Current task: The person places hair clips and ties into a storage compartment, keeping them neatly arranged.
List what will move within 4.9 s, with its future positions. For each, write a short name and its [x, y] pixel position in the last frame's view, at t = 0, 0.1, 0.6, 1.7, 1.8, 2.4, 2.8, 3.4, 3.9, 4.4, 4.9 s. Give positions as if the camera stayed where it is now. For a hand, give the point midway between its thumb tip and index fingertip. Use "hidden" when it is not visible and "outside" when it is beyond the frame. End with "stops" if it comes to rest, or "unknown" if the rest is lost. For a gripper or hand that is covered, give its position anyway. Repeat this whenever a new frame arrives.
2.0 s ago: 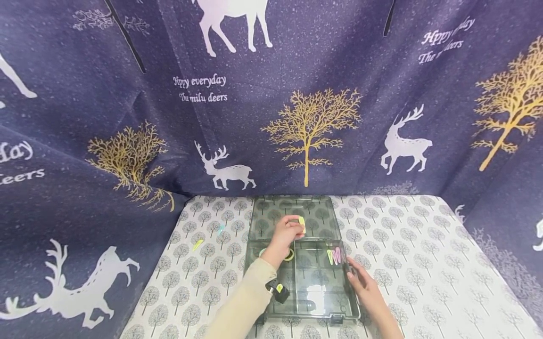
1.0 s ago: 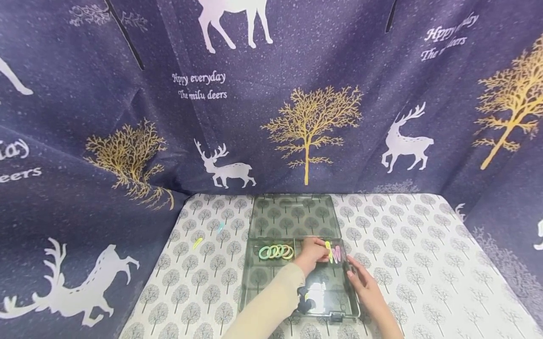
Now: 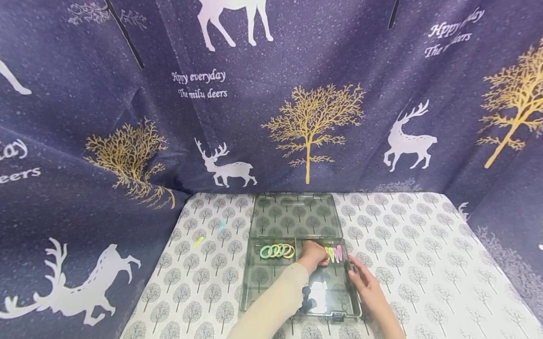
yellow hair clip: [199, 242] [199, 242] [199, 242] [199, 242] [199, 242] [199, 242] [199, 242] [201, 242] [202, 242] [206, 240] [230, 224]
left hand: [326, 258] [326, 257] [327, 257] [290, 231] [281, 229] [221, 228] [202, 230] [197, 239] [199, 245] [204, 243] [228, 228]

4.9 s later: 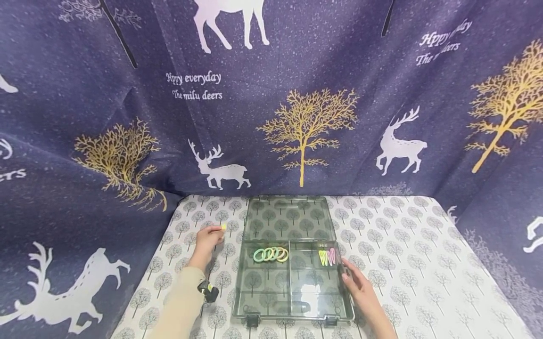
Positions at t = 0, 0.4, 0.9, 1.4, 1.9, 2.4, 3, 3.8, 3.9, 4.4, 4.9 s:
yellow hair clip: [223, 227] [247, 222] [276, 223] [304, 233] [319, 246] [317, 252] [318, 255] stops
left hand: [222, 231] [246, 224] [276, 223] [303, 233] [318, 250] [316, 258] [315, 261] [315, 255] [314, 251] [285, 231] [239, 223]

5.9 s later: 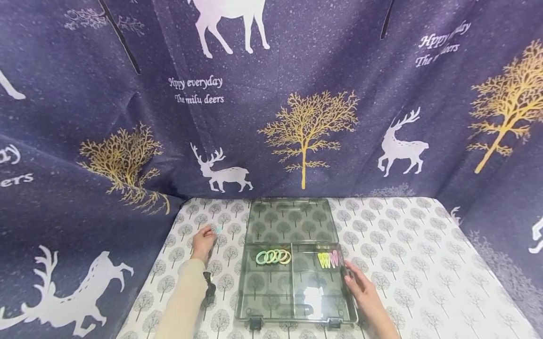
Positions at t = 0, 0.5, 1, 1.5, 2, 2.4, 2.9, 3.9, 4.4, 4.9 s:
light blue hair clip: [218, 231] [218, 231] [220, 230] [221, 224] [230, 218] [258, 219] [294, 224] [320, 251] [317, 255] hidden
left hand: [210, 232] [216, 234] [216, 235] [218, 229] [232, 221] [258, 219] [293, 223] [319, 257] [315, 261] unknown

